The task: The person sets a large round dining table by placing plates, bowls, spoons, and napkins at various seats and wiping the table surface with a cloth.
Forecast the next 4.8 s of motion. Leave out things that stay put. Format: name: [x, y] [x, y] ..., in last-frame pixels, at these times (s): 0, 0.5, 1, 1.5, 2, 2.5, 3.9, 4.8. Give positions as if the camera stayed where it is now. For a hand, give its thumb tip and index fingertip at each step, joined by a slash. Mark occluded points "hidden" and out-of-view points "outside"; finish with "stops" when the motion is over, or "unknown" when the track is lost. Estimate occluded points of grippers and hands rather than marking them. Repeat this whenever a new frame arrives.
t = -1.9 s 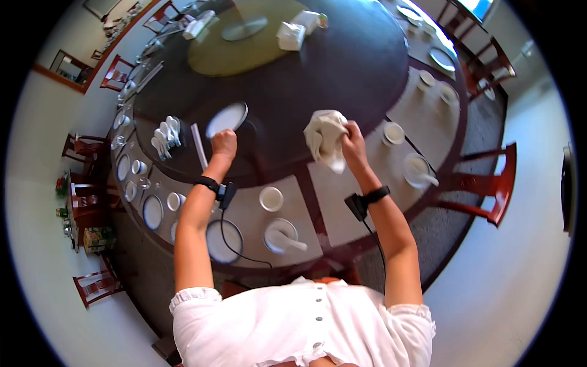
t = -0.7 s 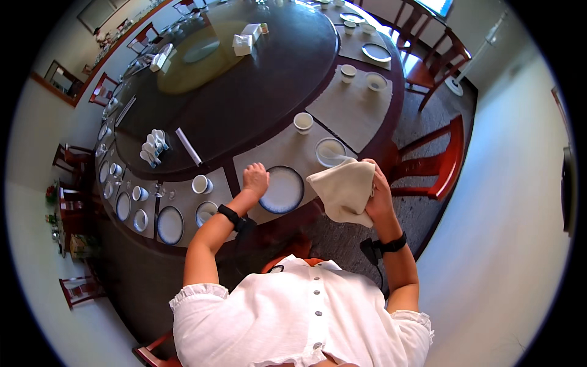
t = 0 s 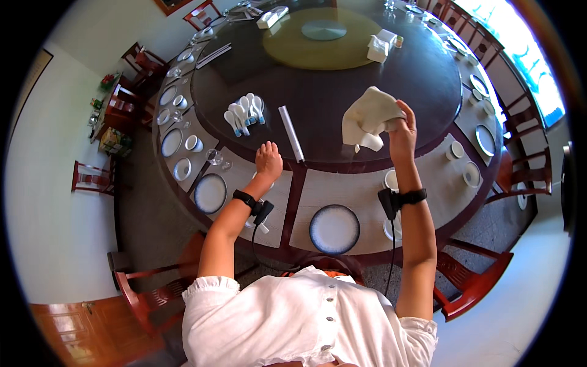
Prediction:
cream wiping cloth: [370, 119] [403, 114] stops
white ceramic spoon: hidden [240, 126] [237, 133] [330, 202] [328, 232] [311, 214] [183, 174] [184, 168]
left hand: [278, 154]/[274, 145] [250, 132]/[235, 134] [244, 139]/[247, 144] [322, 214]/[320, 217] [324, 245]/[322, 250] [311, 228]/[312, 229] [182, 178]/[186, 179] [368, 151]/[373, 134]
right hand: [398, 117]/[398, 101] [356, 171]/[354, 167] [351, 183]/[347, 181] [373, 149]/[369, 146] [385, 149]/[380, 146] [408, 188]/[402, 187] [383, 224]/[379, 222] [416, 127]/[421, 109]

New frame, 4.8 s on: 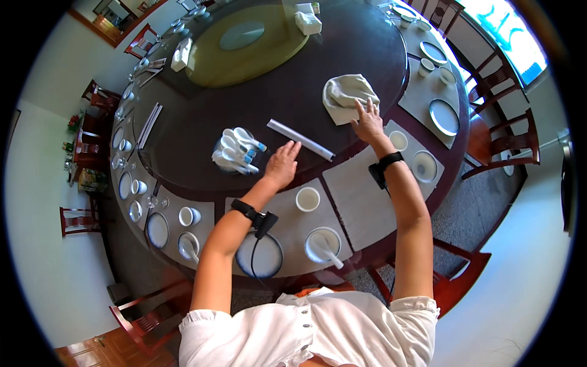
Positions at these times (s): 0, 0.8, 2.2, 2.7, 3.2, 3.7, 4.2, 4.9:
cream wiping cloth: [349, 96] [336, 123] [310, 143] [300, 148] [324, 148] [348, 172] [375, 188] [399, 242]
chopsticks in white sleeve: [301, 139] [301, 149] [299, 237] stops
white ceramic spoon: hidden hidden [207, 163] [206, 172] [319, 120] [414, 170] [428, 177] [428, 177]
left hand: [295, 163]/[298, 143] [308, 160]/[311, 158] [226, 168]/[213, 174] [211, 173]/[215, 175] [310, 151]/[308, 150] [410, 179]/[408, 182] [399, 190]/[400, 181] [384, 253]/[381, 229]
right hand: [353, 121]/[356, 99] [345, 139]/[340, 134] [328, 158]/[322, 150] [315, 167]/[308, 155] [324, 166]/[325, 156] [352, 191]/[352, 182] [382, 203]/[385, 195] [393, 264]/[396, 251]

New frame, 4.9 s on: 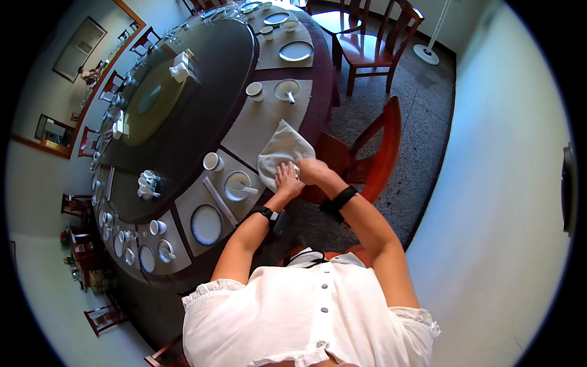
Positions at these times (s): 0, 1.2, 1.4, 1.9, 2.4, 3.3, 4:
cream wiping cloth: [284, 153] [317, 100] [317, 91] [307, 84] [272, 82] [261, 74] [229, 89]
left hand: [304, 178]/[289, 162] [331, 116]/[318, 101] [334, 103]/[319, 91] [316, 84]/[304, 85] [278, 78]/[267, 78] [255, 78]/[250, 75] [237, 85]/[226, 90]
right hand: [297, 174]/[297, 164] [384, 77]/[377, 74] [355, 74]/[346, 70] [332, 81]/[316, 78] [311, 66]/[302, 69] [276, 47]/[271, 51] [250, 62]/[239, 63]

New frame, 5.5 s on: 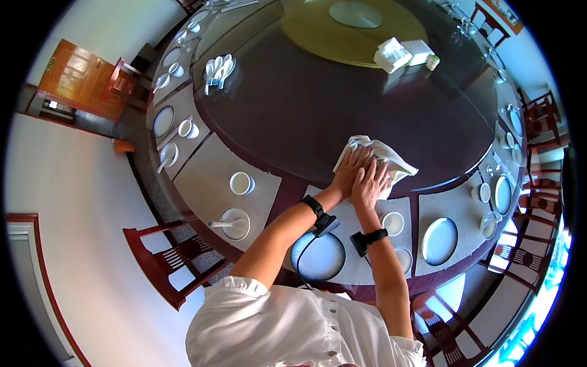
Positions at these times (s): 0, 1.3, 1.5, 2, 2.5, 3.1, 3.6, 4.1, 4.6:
cream wiping cloth: [374, 163] [325, 156] [321, 155] [385, 171] [357, 163] [408, 164] [432, 166] [433, 165] [458, 163]
white ceramic spoon: hidden [238, 126] [238, 126] [238, 126] [280, 136] [344, 217] [390, 265] stops
large glass turntable: [349, 60] [352, 64] [351, 63] [350, 64] [352, 74] [357, 92] [351, 76] [353, 65] [362, 75]
left hand: [369, 177]/[372, 155] [309, 170]/[308, 150] [307, 171]/[304, 151] [354, 174]/[360, 156] [293, 148]/[281, 148] [329, 229]/[321, 228] [375, 278]/[370, 274] [392, 195]/[388, 192] [395, 171]/[397, 157]
right hand: [362, 170]/[376, 159] [313, 180]/[315, 162] [308, 182]/[311, 165] [365, 175]/[379, 162] [334, 180]/[339, 162] [399, 166]/[398, 156] [426, 168]/[421, 156] [425, 182]/[421, 173] [449, 170]/[445, 163]

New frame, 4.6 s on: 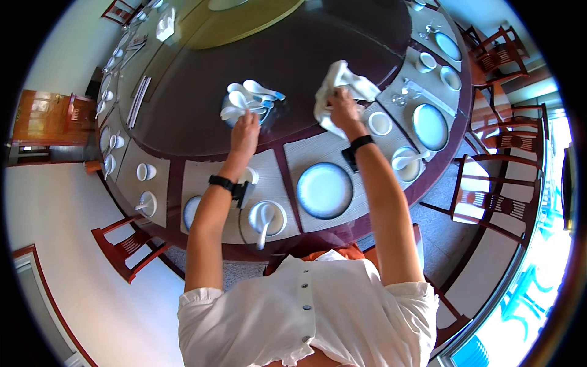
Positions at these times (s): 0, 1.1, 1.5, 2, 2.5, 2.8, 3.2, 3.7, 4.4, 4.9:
cream wiping cloth: [342, 96] [450, 68] [510, 84] [503, 73] [467, 12] [407, 10] [373, 34] [364, 14] [371, 9] [377, 12]
white ceramic spoon: [239, 102] [409, 71] [459, 82] [444, 79] [446, 75] stops
clear wine glass: hidden hidden [420, 24] [420, 24] [420, 24] [420, 24] hidden hidden [411, 14] [423, 25]
large glass turntable: [252, 46] [246, 27] [246, 27] [246, 27] [246, 27] [246, 27] [247, 25] [252, 22] [264, 23] [264, 23]
left hand: [253, 126]/[250, 113] [391, 84]/[396, 72] [453, 88]/[455, 80] [444, 92]/[445, 84] [455, 91]/[451, 78] [430, 55]/[425, 49] [421, 58]/[412, 51] [427, 34]/[415, 25] [408, 28]/[406, 25] [415, 42]/[410, 39]
right hand: [330, 107]/[324, 101] [467, 68]/[464, 53] [516, 86]/[515, 78] [507, 72]/[506, 67] [469, 11]/[468, 5] [411, 14]/[401, 6] [382, 45]/[364, 38] [371, 22]/[355, 14] [380, 16]/[366, 10] [385, 20]/[373, 14]

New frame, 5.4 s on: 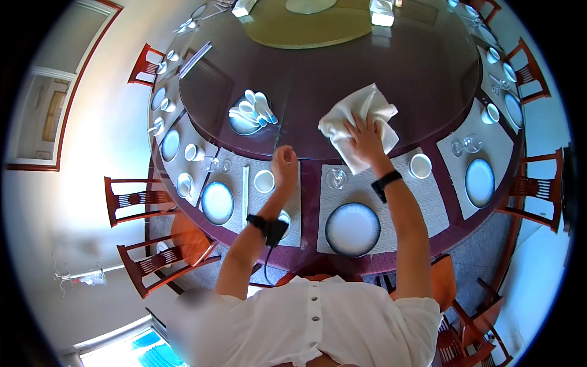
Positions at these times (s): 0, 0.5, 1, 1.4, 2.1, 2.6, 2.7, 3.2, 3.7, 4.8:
cream wiping cloth: [359, 127] [369, 143] [402, 151] [479, 229] outside outside outside [541, 237] [470, 231] [507, 99]
white ceramic spoon: [264, 105] [268, 106] [276, 107] [346, 134] [426, 218] [443, 227] [458, 229] [506, 210] [503, 192] [517, 80]
left hand: [292, 153]/[290, 150] [281, 117]/[285, 122] [277, 110]/[283, 113] [330, 167]/[336, 172] [390, 228]/[392, 233] [405, 235]/[406, 239] [417, 237]/[418, 241] [464, 224]/[463, 229] [463, 220]/[466, 211] [476, 192]/[474, 191]
right hand: [351, 139]/[348, 121] [371, 155]/[363, 145] [416, 158]/[417, 143] [506, 219]/[492, 202] unknown

